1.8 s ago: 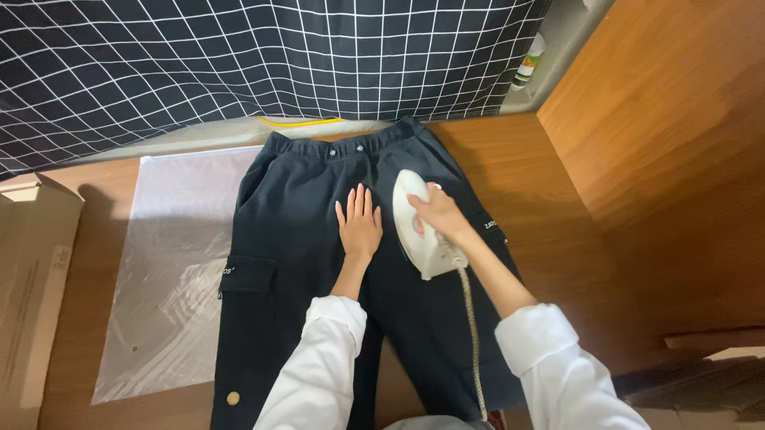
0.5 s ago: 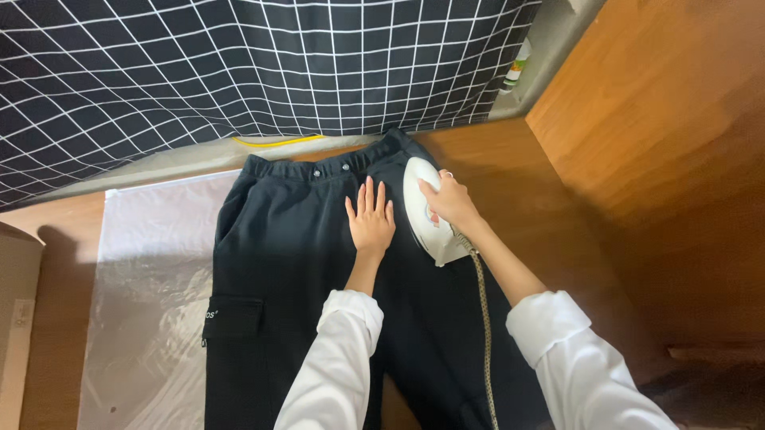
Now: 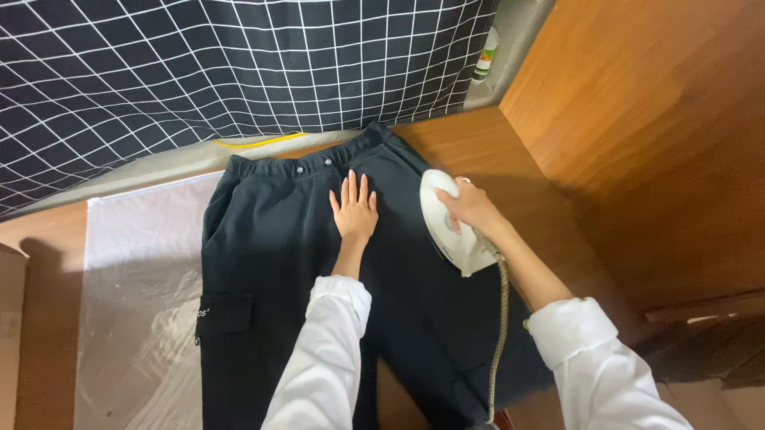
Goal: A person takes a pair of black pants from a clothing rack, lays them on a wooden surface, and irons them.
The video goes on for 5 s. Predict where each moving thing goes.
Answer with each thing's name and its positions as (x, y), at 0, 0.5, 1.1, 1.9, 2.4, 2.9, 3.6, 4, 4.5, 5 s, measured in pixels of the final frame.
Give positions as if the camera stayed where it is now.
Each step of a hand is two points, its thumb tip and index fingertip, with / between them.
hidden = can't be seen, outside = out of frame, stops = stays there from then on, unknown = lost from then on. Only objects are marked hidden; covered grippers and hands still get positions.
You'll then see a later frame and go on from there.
white corded iron: (453, 223) (469, 241) (488, 226) (382, 219) (383, 209) (405, 202) (427, 192) (421, 180) (416, 178) (455, 193)
left hand: (374, 193)/(364, 176) (406, 221)/(396, 202) (413, 231)/(402, 211) (350, 216)/(343, 199) (350, 217)/(341, 200) (350, 215)/(341, 199) (388, 182)/(378, 164) stops
right hand: (434, 191)/(454, 189) (450, 208)/(468, 202) (478, 189)/(494, 193) (365, 197)/(377, 195) (371, 178)/(389, 182) (391, 170)/(412, 173) (411, 162)/(434, 165) (409, 151)/(432, 151) (403, 150)/(423, 150) (438, 156)/(467, 160)

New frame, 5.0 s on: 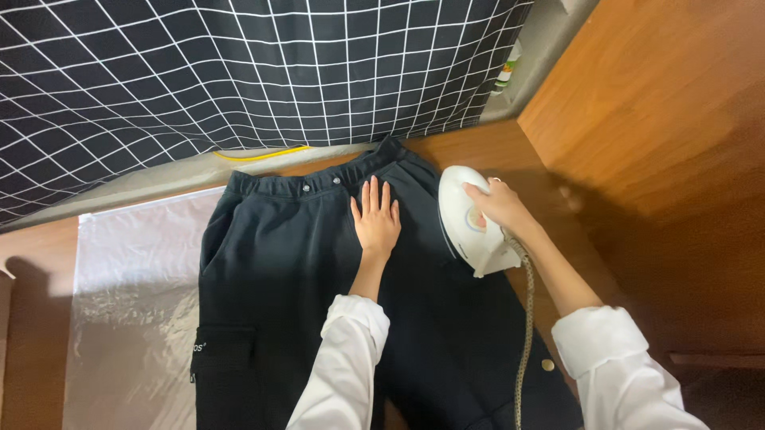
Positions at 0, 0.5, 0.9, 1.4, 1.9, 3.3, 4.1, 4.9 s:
white corded iron: (473, 222) (474, 230) (436, 199) (470, 224) (434, 296) (455, 415) (543, 404) outside
left hand: (396, 203)/(387, 183) (398, 204)/(387, 185) (398, 204)/(388, 184) (397, 204)/(385, 186) (364, 273)/(357, 255) (385, 356)/(378, 335) (433, 381)/(416, 356) outside/(421, 414)
right hand: (458, 183)/(486, 184) (454, 200)/(473, 201) (428, 164)/(452, 165) (457, 187)/(483, 185) (416, 271)/(426, 267) (441, 408)/(449, 383) (539, 379)/(542, 363) outside

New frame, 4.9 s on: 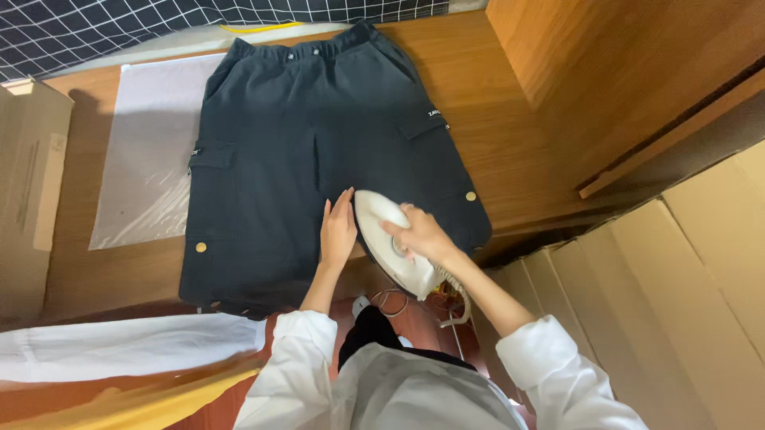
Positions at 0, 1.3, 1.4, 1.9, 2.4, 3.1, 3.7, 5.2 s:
white corded iron: (396, 244) (257, 283) (250, 284) (261, 252) (212, 254) (173, 287) (237, 256) (276, 213)
left hand: (349, 207)/(351, 188) (264, 260)/(257, 241) (256, 260)/(259, 256) (266, 220)/(266, 230) (221, 218)/(221, 227) (166, 260)/(168, 266) (237, 226)/(237, 236) (276, 180)/(275, 187)
right hand: (379, 227)/(392, 221) (239, 268)/(238, 276) (250, 261)/(255, 265) (300, 218)/(292, 205) (280, 220)/(284, 199) (278, 223)/(285, 199) (277, 216)/(267, 202) (314, 182)/(314, 170)

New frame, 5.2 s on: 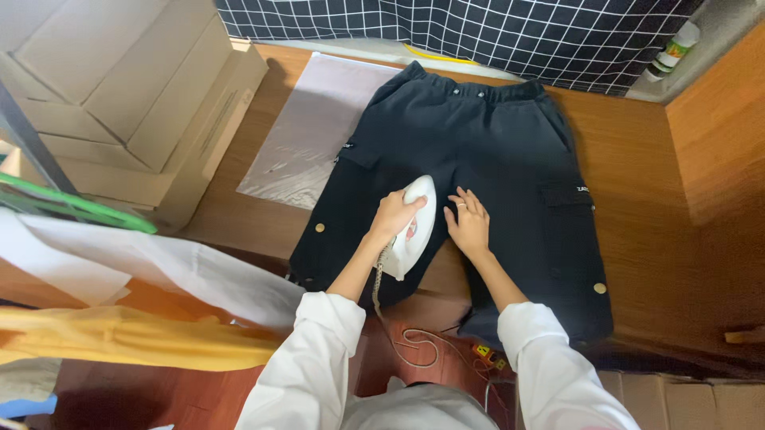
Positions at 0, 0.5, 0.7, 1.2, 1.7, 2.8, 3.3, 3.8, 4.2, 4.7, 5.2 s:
white corded iron: (408, 227) (423, 187) (431, 172) (408, 188) (407, 172) (440, 140) (429, 152) (441, 133) (442, 120) (430, 116) (421, 114)
left hand: (424, 199)/(414, 202) (444, 160)/(431, 165) (447, 144)/(434, 149) (428, 162)/(413, 168) (427, 146)/(414, 154) (454, 111)/(443, 121) (448, 126)/(432, 139) (455, 109)/(443, 118) (458, 96)/(445, 109) (446, 91)/(435, 105) (443, 86)/(433, 101)
right hand: (445, 210)/(449, 200) (446, 205)/(452, 198) (453, 199)/(454, 192) (457, 184)/(458, 176) (447, 190)/(458, 172) (466, 165)/(472, 154) (460, 154)/(472, 143) (463, 143)/(469, 128) stops

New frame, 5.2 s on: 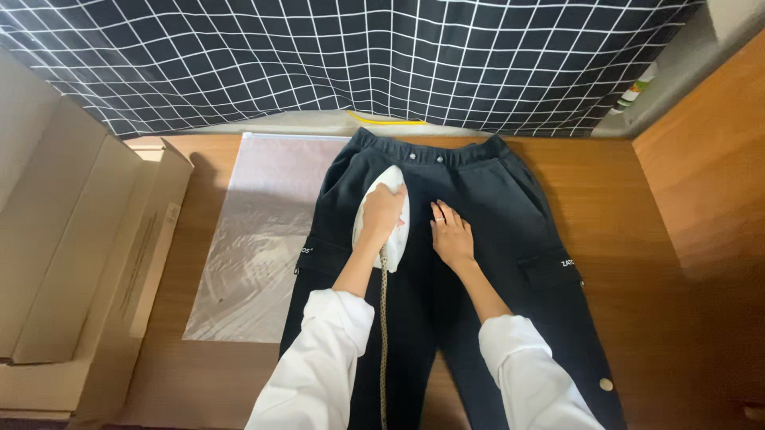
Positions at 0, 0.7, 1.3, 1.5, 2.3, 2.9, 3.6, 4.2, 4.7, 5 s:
white corded iron: (384, 219) (337, 240) (398, 246) (395, 244) (327, 253) (300, 265) (374, 199) (351, 185) (334, 193) (337, 204)
left hand: (402, 186)/(393, 197) (346, 204)/(336, 217) (420, 218)/(408, 230) (413, 218)/(402, 227) (338, 216)/(331, 231) (304, 225)/(297, 239) (396, 174)/(377, 183) (373, 158)/(365, 173) (341, 163)/(335, 174) (358, 176)/(348, 190)
right hand: (433, 224)/(433, 204) (431, 224)/(432, 203) (431, 228)/(432, 206) (428, 226)/(432, 203) (422, 224)/(430, 202) (422, 222)/(430, 202) (412, 214)/(416, 193) stops

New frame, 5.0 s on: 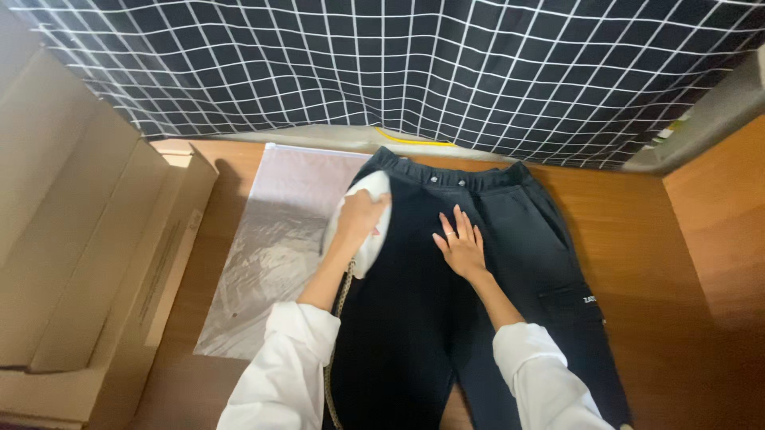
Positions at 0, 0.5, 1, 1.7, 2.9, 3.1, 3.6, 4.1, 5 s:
white corded iron: (361, 223) (415, 219) (402, 208) (438, 229) (363, 219) (339, 229) (344, 254) (393, 310) (347, 334)
left hand: (385, 197)/(373, 209) (441, 197)/(426, 208) (426, 180)/(416, 196) (464, 201)/(443, 213) (377, 190)/(368, 203) (347, 196)/(340, 209) (352, 219)/(343, 231) (415, 277)/(394, 285) (366, 311)/(354, 316)
right hand: (436, 237)/(441, 216) (439, 239)/(443, 218) (441, 237)/(447, 222) (465, 232)/(473, 207) (458, 229)/(472, 211) (457, 231)/(472, 210) (433, 248)/(439, 230) (420, 302)/(426, 274) (388, 316)/(410, 279)

